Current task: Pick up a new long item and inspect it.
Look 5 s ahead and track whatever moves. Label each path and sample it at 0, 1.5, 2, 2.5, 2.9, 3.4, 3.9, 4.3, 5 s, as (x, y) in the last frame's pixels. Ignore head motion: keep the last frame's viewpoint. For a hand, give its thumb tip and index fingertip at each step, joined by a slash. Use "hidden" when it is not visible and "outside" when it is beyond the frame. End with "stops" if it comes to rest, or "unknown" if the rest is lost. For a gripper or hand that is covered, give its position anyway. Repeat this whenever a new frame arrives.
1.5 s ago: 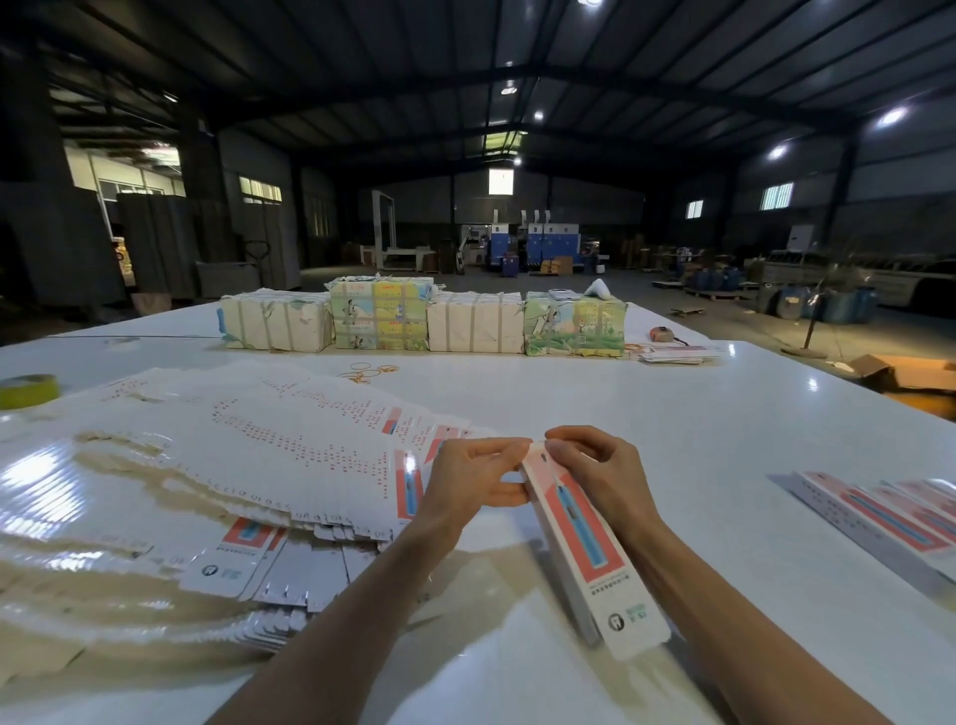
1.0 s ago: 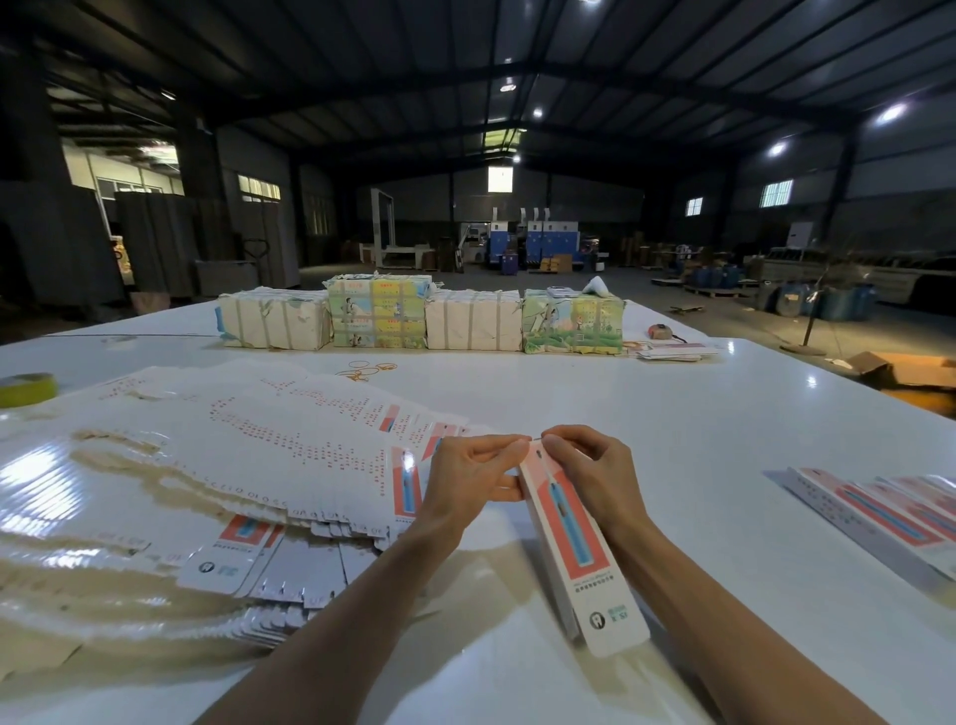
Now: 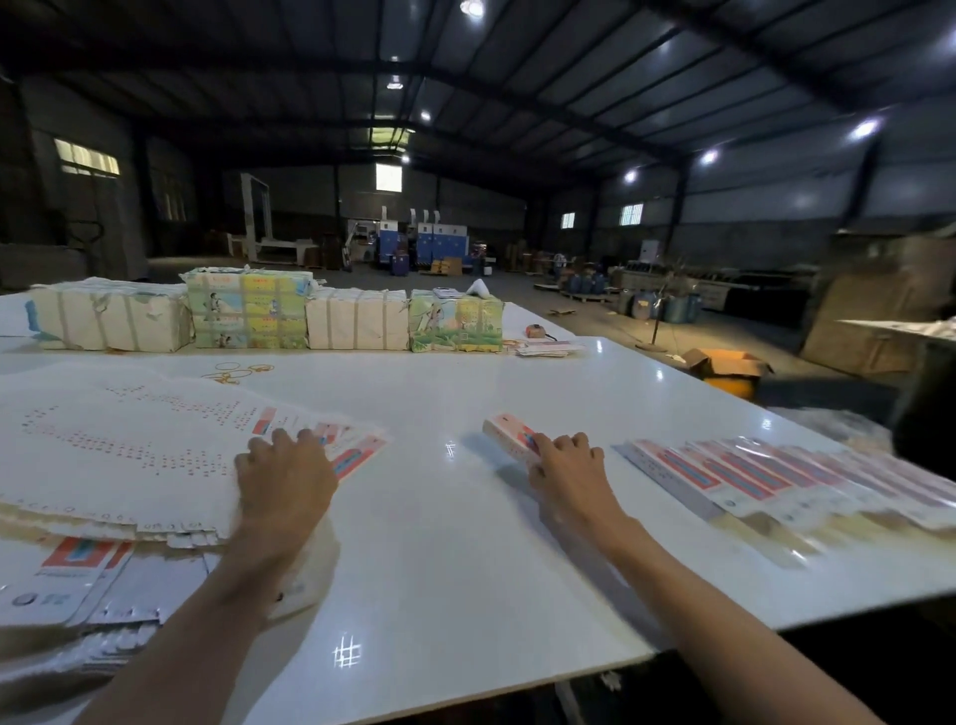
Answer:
long white and pink toothbrush box: (530, 448) (677, 469) stops
long white and pink toothbrush box: hidden (401, 493) (402, 512) (400, 510) (400, 511) (384, 490) (416, 501) (416, 498) (393, 511)
left hand: (311, 456)/(299, 451) (422, 486)/(409, 459) (415, 430)/(440, 469) (414, 431)/(448, 473) (413, 432)/(443, 474) (407, 422)/(426, 464) (411, 420)/(384, 387) (422, 431)/(393, 390) (438, 476)/(410, 416)
right hand: (537, 467)/(533, 439) (418, 433)/(418, 416) (427, 432)/(432, 453) (436, 420)/(434, 456) (426, 423)/(421, 458) (429, 418)/(425, 412) (436, 410)/(446, 410) (425, 409)/(431, 391) (424, 415)/(421, 422)

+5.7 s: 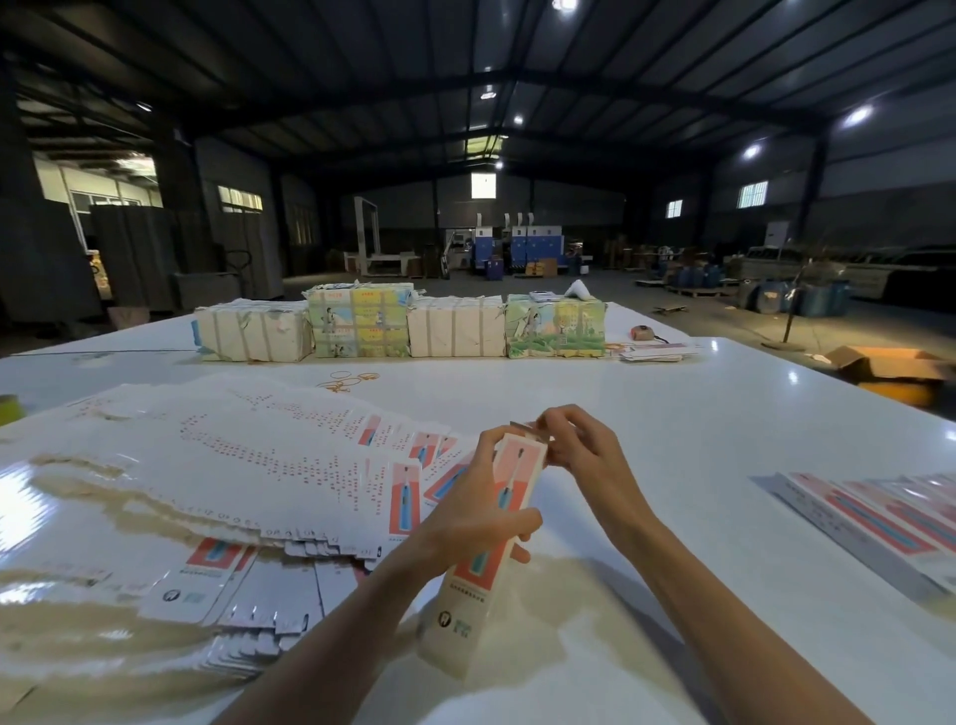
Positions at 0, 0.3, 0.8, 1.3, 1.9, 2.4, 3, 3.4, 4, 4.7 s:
long white and pink toothbrush box: (487, 541) (491, 539) (485, 542) (487, 542) (485, 541) (485, 548) (504, 550) (515, 556) (507, 556) (524, 488)
left hand: (546, 512)/(517, 437) (546, 516)/(512, 427) (540, 524)/(513, 436) (544, 510)/(513, 424) (542, 498)/(511, 432) (521, 456)/(514, 433) (504, 440)/(496, 435) (505, 443)/(504, 440) (501, 442)/(503, 440) (471, 438)/(472, 436)
right hand: (549, 416)/(535, 429) (547, 426)/(537, 423) (541, 440)/(530, 442) (536, 436)/(521, 444) (530, 442)/(524, 441) (529, 453)/(522, 454) (529, 440)/(523, 437) (535, 444)/(528, 454) (530, 443)/(523, 452) (518, 510)/(529, 468)

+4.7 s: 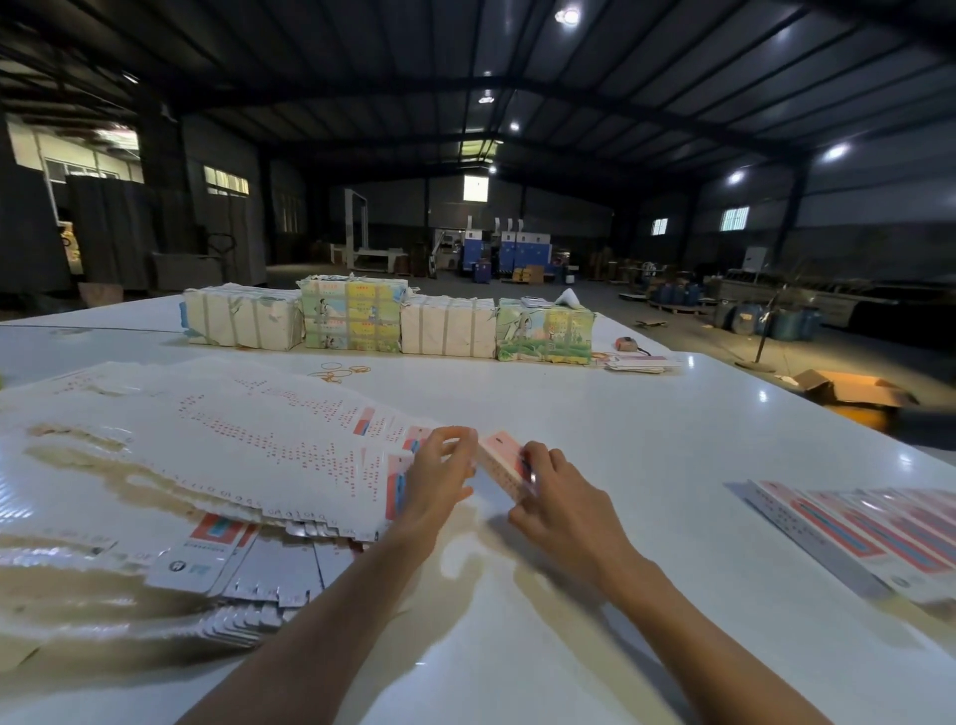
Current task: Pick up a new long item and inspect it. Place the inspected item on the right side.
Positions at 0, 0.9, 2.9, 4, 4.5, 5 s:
long white and pink toothbrush box: (523, 478) (873, 562) (852, 540) stops
long white and pink toothbrush box: hidden hidden (485, 523) (496, 530) (486, 512) (497, 499)
left hand: (470, 431)/(470, 430) (418, 484)/(399, 470) (482, 440)/(492, 468) (508, 440)/(514, 476) unknown
right hand: (512, 501)/(523, 463) (818, 539)/(825, 512) (512, 452)/(524, 462) (530, 437)/(523, 474) (528, 430)/(515, 449) (527, 428)/(529, 414)

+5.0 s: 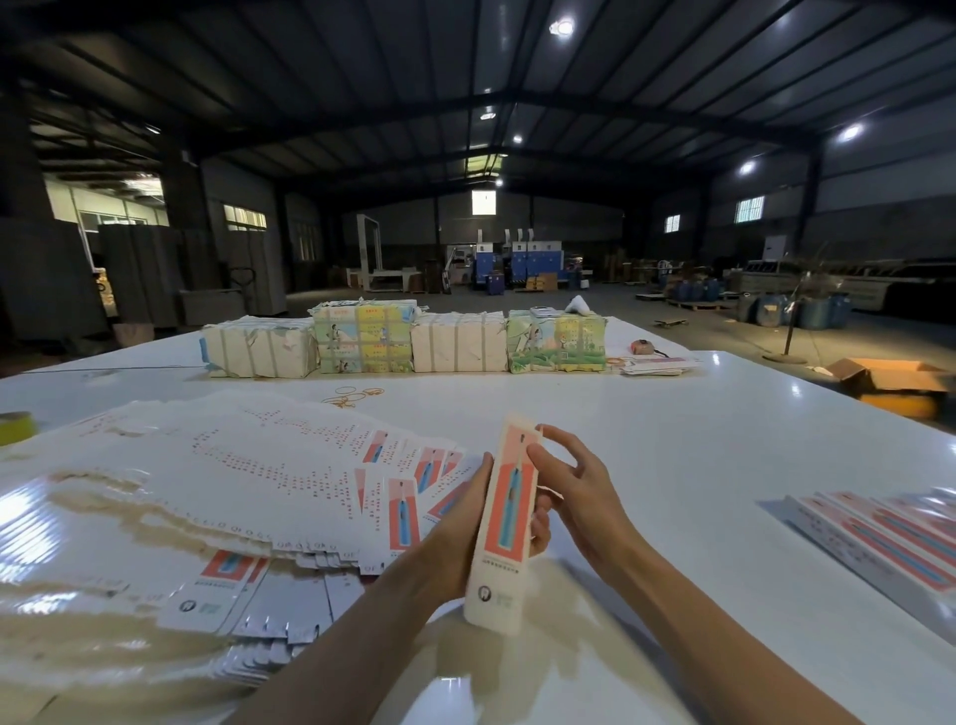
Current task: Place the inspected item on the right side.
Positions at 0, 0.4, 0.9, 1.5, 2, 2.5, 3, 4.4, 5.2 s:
long white and pink toothbrush box: (506, 520) (527, 534) (518, 546) (502, 562) (493, 555) (491, 554) (491, 557) (540, 556) (746, 525)
left hand: (497, 462)/(516, 484) (556, 493)/(507, 422) (548, 494)/(513, 441) (552, 531)/(527, 460) (545, 529)/(517, 448) (544, 537)/(516, 448) (542, 532)/(523, 453) (510, 483)/(499, 468) (429, 495)/(394, 489)
right hand: (532, 445)/(534, 430) (537, 447)/(539, 423) (527, 456)/(528, 441) (550, 457)/(538, 458) (553, 437)/(529, 457) (546, 460)/(535, 463) (548, 462)/(530, 464) (536, 461)/(540, 463) (713, 511)/(716, 483)

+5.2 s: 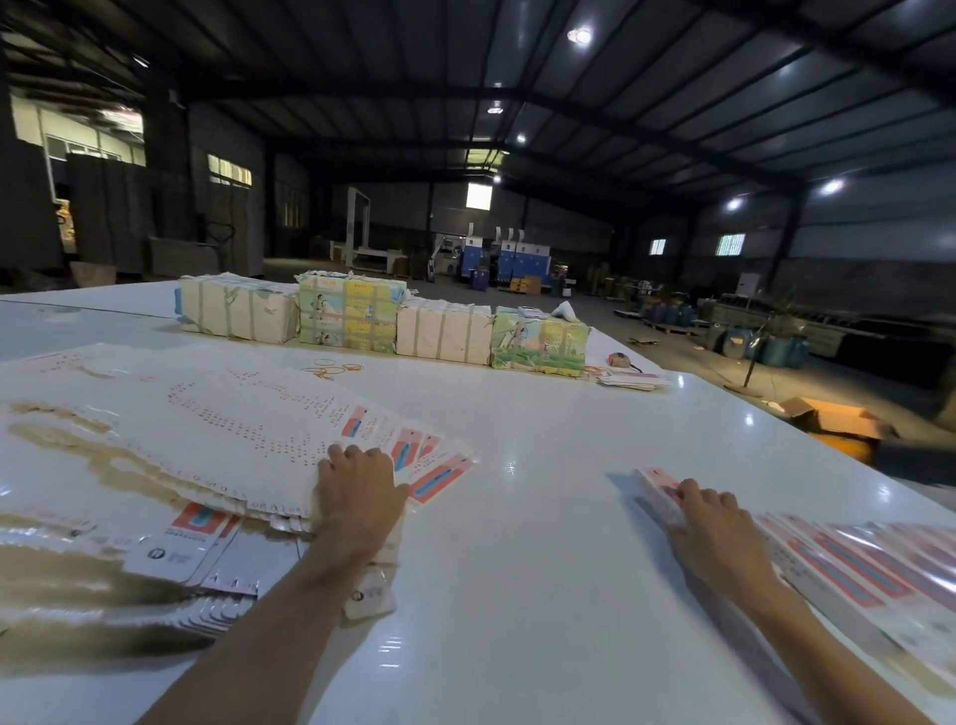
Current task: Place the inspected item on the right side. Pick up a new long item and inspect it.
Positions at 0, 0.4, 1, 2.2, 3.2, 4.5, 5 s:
long white and pink toothbrush box: (710, 531) (808, 567) (822, 558) stops
long white and pink toothbrush box: (373, 541) (368, 542) (439, 506) (478, 543) (476, 533) (491, 532) (476, 536)
left hand: (406, 473)/(372, 463) (399, 485)/(364, 458) (467, 485)/(433, 442) (512, 501)/(504, 500) (504, 444)/(520, 490) (528, 490)/(498, 432) (529, 503)/(502, 440)
right hand: (675, 517)/(681, 493) (769, 548)/(762, 524) (554, 461)/(558, 430) (506, 462)/(502, 489) (516, 440)/(503, 468) (508, 450)/(514, 436) (531, 438)/(524, 446)

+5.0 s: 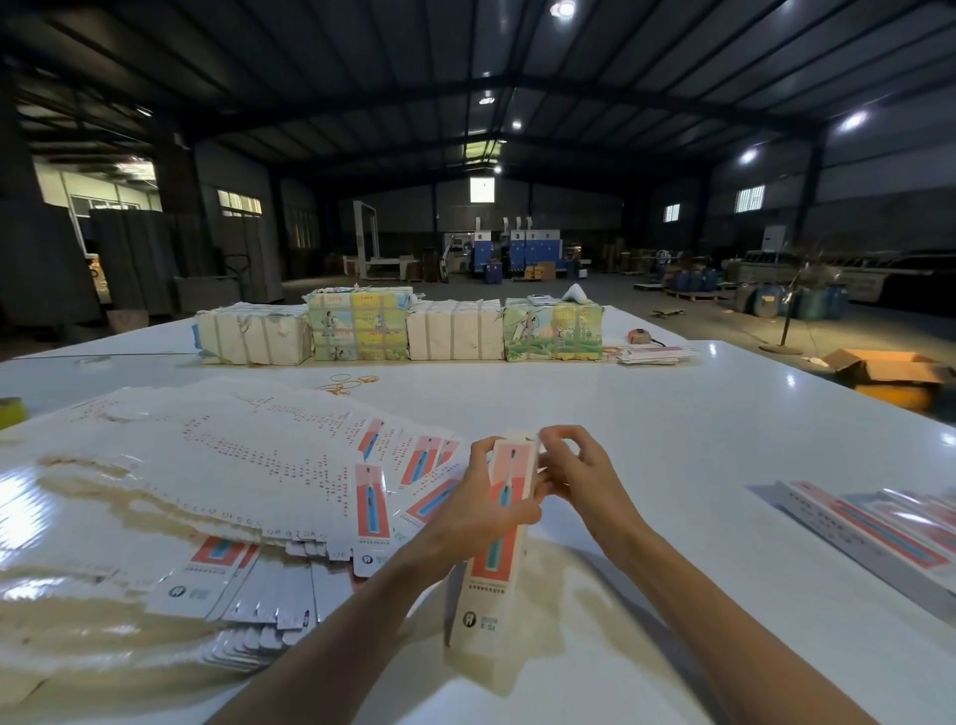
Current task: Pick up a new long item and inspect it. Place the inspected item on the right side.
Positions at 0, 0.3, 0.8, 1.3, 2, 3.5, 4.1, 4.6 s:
long white and pink toothbrush box: (494, 541) (499, 546) (492, 555) (490, 550) (491, 558) (517, 529) (495, 481) (789, 520)
left hand: (544, 502)/(511, 439) (550, 512)/(522, 453) (549, 518)/(513, 448) (549, 523)/(519, 436) (553, 519)/(530, 458) (484, 448)/(475, 443) (448, 434)/(428, 431) (397, 496)/(376, 477)
right hand: (541, 434)/(536, 442) (550, 443)/(539, 441) (543, 439)/(538, 451) (545, 453)/(533, 454) (548, 457)/(536, 459) (512, 455)/(527, 446) (491, 494)/(495, 449) (759, 517)/(757, 479)

